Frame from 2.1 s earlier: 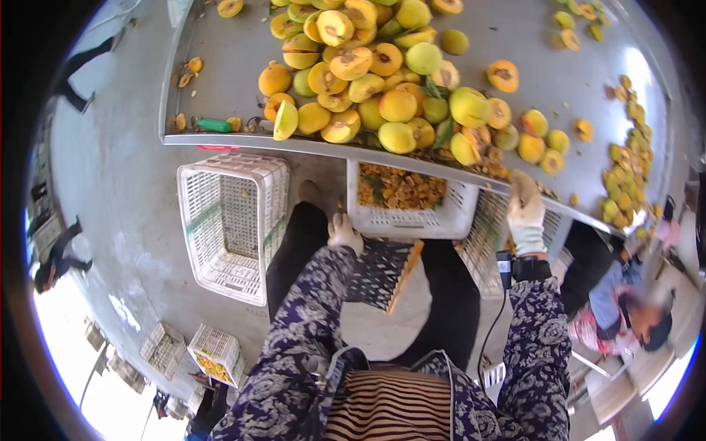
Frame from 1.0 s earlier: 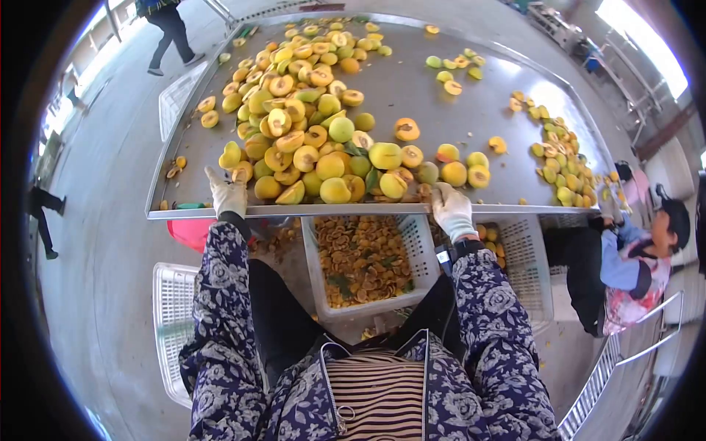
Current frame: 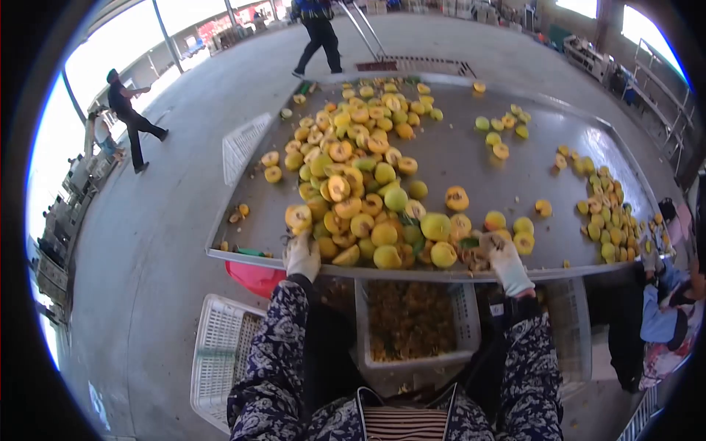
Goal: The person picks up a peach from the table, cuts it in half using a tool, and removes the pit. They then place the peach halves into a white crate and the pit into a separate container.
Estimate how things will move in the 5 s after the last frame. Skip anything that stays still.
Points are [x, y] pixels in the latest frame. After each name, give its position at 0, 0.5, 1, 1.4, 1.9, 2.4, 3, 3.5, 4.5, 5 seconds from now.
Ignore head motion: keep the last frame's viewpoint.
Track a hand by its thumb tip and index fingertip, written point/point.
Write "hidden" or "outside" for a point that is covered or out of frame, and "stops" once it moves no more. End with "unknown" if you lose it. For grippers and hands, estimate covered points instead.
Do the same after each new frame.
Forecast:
pitting tool with light wooden handle: [477, 254] [508, 227] [466, 234] [467, 233] [468, 249] stops
metal pitting tool with dark handle: [293, 249] [293, 249] [293, 249] [293, 249] [293, 249] [301, 218] [462, 230] [446, 232] [437, 236] [436, 240]
large yellow-green peach half: [436, 226] [442, 222] [424, 215] [400, 209] [236, 215] [231, 218] [394, 210] [423, 225] [420, 225] [423, 219]
left hand: [315, 243]/[305, 231] [451, 235]/[454, 208] [404, 194]/[426, 194] [382, 189]/[396, 184] [213, 216]/[226, 201] [206, 216]/[228, 200] [377, 185]/[406, 187] [411, 198]/[432, 199] [417, 205]/[423, 198] [439, 208]/[438, 197]
right hand: [482, 239]/[477, 244] [506, 225]/[499, 219] [462, 230]/[459, 235] [458, 223]/[462, 222] [322, 246]/[318, 242] [299, 228]/[302, 218] [471, 218]/[452, 221] [447, 241]/[446, 242] [437, 247]/[441, 245] [436, 248]/[437, 243]

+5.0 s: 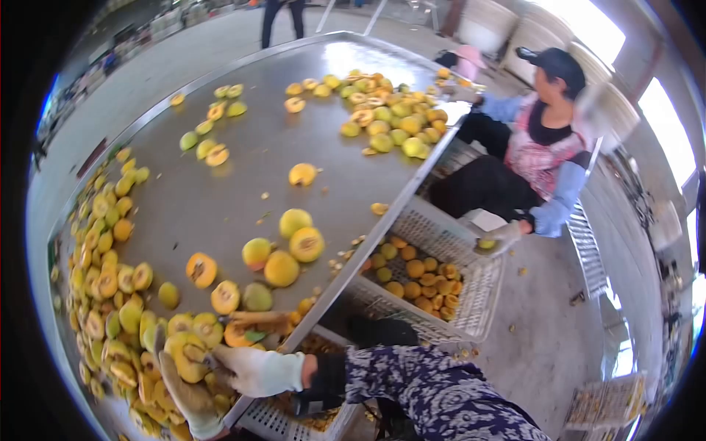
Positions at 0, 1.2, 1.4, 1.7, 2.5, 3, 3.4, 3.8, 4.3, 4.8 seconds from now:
metal pitting tool with dark handle: [216, 365] [213, 363] [220, 368] [224, 374] [232, 377] [223, 370] [218, 373] [222, 371] [225, 375] [227, 374]
large yellow-green peach half: [186, 355] [189, 358] [190, 357] [196, 370] [196, 365] [195, 363] [188, 366] [201, 357] stops
left hand: [175, 356]/[167, 329] [176, 357]/[173, 340] [184, 356]/[176, 342] [180, 350]/[181, 340] [184, 352]/[191, 343] [186, 351]/[184, 340] [177, 373]/[166, 351] [171, 354]/[179, 330] [175, 348]/[178, 333] [194, 352]/[193, 338]
right hand: [225, 374]/[222, 365] [217, 375]/[228, 377] [226, 377]/[218, 370] [229, 385]/[232, 374] [243, 390]/[241, 377] [232, 384]/[235, 374] [228, 389]/[229, 381] [231, 374]/[232, 363] [235, 383]/[232, 369] [232, 385]/[235, 377]

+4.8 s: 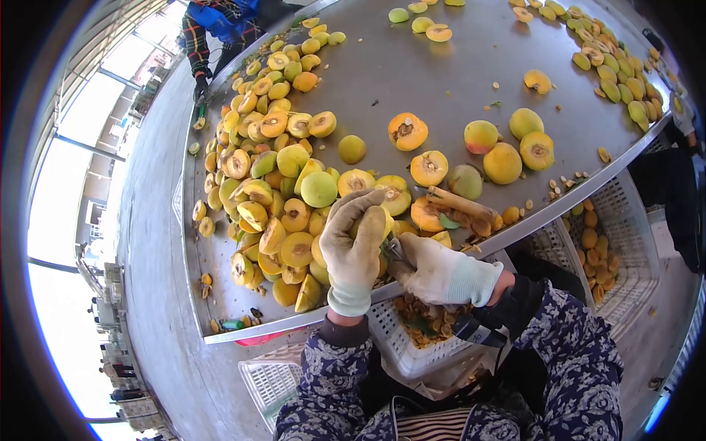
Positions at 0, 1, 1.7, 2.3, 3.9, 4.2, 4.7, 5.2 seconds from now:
metal pitting tool with dark handle: [396, 252] [398, 250] [402, 252] [410, 238] [400, 250] [396, 253] [399, 241] [396, 258]
large yellow-green peach half: [377, 226] [361, 239] [368, 241] [372, 215] [384, 223] [374, 224] [377, 210] [370, 224]
left hand: [373, 213]/[378, 197] [347, 216]/[356, 188] [346, 223]/[360, 197] [378, 220]/[351, 181] [378, 225]/[358, 187] [365, 226]/[353, 187] [366, 211]/[358, 183] [362, 222]/[354, 192]
right hand: [393, 268]/[400, 260] [400, 264]/[408, 252] [401, 262]/[415, 253] [404, 253]/[413, 245] [405, 272]/[400, 264] [402, 276]/[396, 272] [402, 264]/[399, 256] [394, 290]/[408, 280]

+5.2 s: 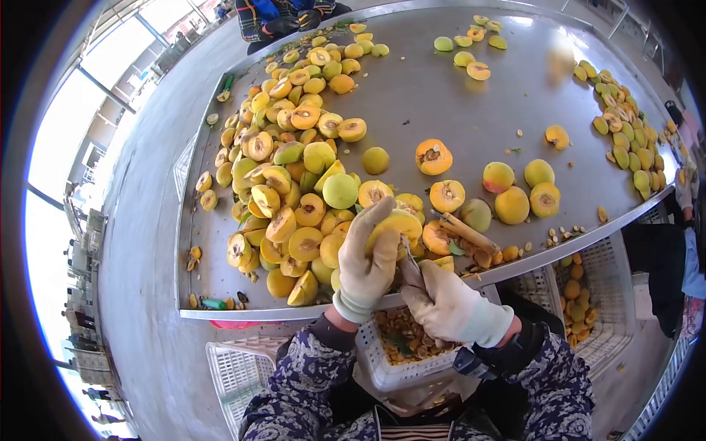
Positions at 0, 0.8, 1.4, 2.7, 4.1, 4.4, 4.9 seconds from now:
metal pitting tool with dark handle: [410, 270] [412, 271] [414, 272] [408, 354] [405, 324] [415, 314] [417, 265]
large yellow-green peach half: [396, 234] [405, 232] [411, 230] [341, 252] hidden [277, 373] [277, 373]
yellow peach half: [239, 250] [239, 250] [239, 250] [239, 250] [239, 258] [337, 281] [393, 250]
left hand: [390, 231]/[386, 202] [387, 235]/[388, 210] [390, 231]/[397, 207] [243, 323]/[252, 287] [256, 264]/[243, 243] [317, 276]/[323, 241] [353, 232]/[383, 220]
right hand: [403, 299]/[416, 293] [412, 294]/[422, 285] [413, 298]/[421, 282] [417, 368]/[415, 354] [404, 346]/[405, 327] [410, 334]/[407, 321] [410, 286]/[418, 283]

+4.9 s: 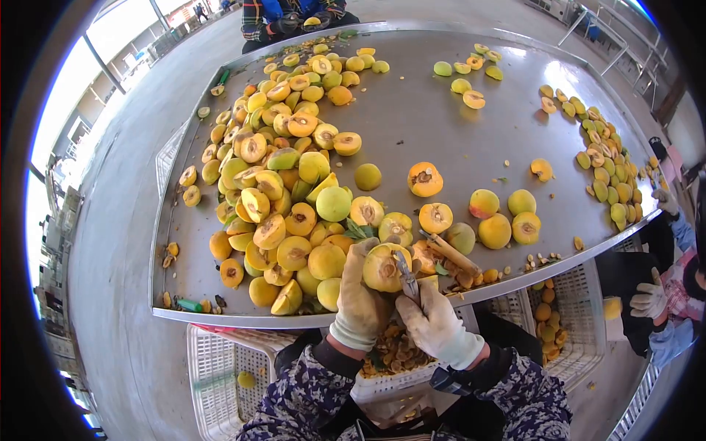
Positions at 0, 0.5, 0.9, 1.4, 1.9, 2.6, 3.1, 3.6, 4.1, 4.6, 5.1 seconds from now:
metal pitting tool with dark handle: [408, 282] [400, 290] [412, 280] [410, 288] [407, 316] [400, 420] [413, 395] [413, 353] [425, 340] [395, 296] [401, 303]
yellow peach half: [386, 267] [387, 271] [394, 256] [393, 262] [392, 281] [379, 403] [294, 379] [270, 383] [247, 385] hidden hidden
orange-yellow peach half: [327, 261] [327, 261] [327, 261] [327, 261] [327, 261] [327, 261] [327, 261] [325, 255] [364, 290] [376, 277] [385, 283]
left hand: [350, 246]/[379, 237] [368, 255]/[378, 243] [385, 262]/[382, 234] [388, 262]/[387, 233] [380, 285]/[387, 251] [347, 404]/[360, 360] [280, 387]/[271, 361] [344, 271]/[317, 249] [340, 290]/[363, 251] [346, 266]/[372, 246] [357, 268]/[386, 256]
right hand: [401, 302]/[408, 299] [400, 312]/[406, 300] [402, 307]/[405, 302] [405, 308]/[403, 314] [404, 335]/[407, 349] [418, 424]/[409, 433] [418, 408]/[421, 395] [421, 357]/[424, 347] [434, 365]/[432, 340] [398, 310]/[407, 308] [407, 314]/[401, 329]

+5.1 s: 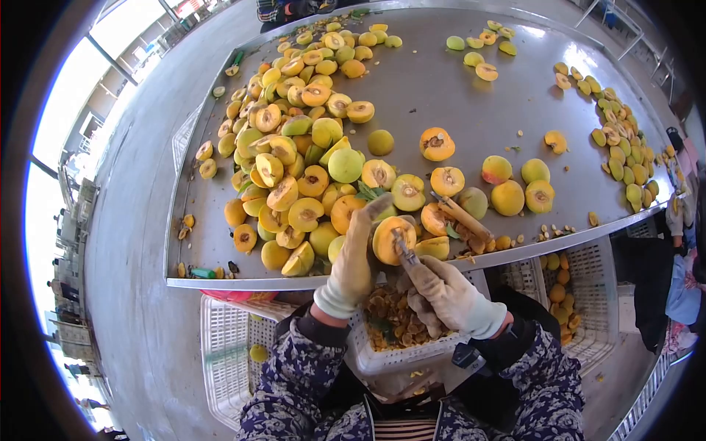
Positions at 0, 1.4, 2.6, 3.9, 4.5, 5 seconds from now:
metal pitting tool with dark handle: [408, 258] [422, 330] [407, 250] [421, 251] [424, 282] [433, 338]
golden peach half: [306, 214] [280, 216] [396, 236] [405, 236] [408, 249] [252, 339]
left hand: [363, 219]/[394, 211] [306, 220]/[283, 223] [375, 217]/[390, 207] [394, 214]/[413, 203] [384, 244]/[411, 212] [249, 311]/[243, 296]
right hand: [413, 267]/[408, 287] [421, 343]/[426, 327] [407, 265]/[409, 262] [430, 250]/[417, 286] [449, 270]/[440, 319] [439, 347]/[442, 335]

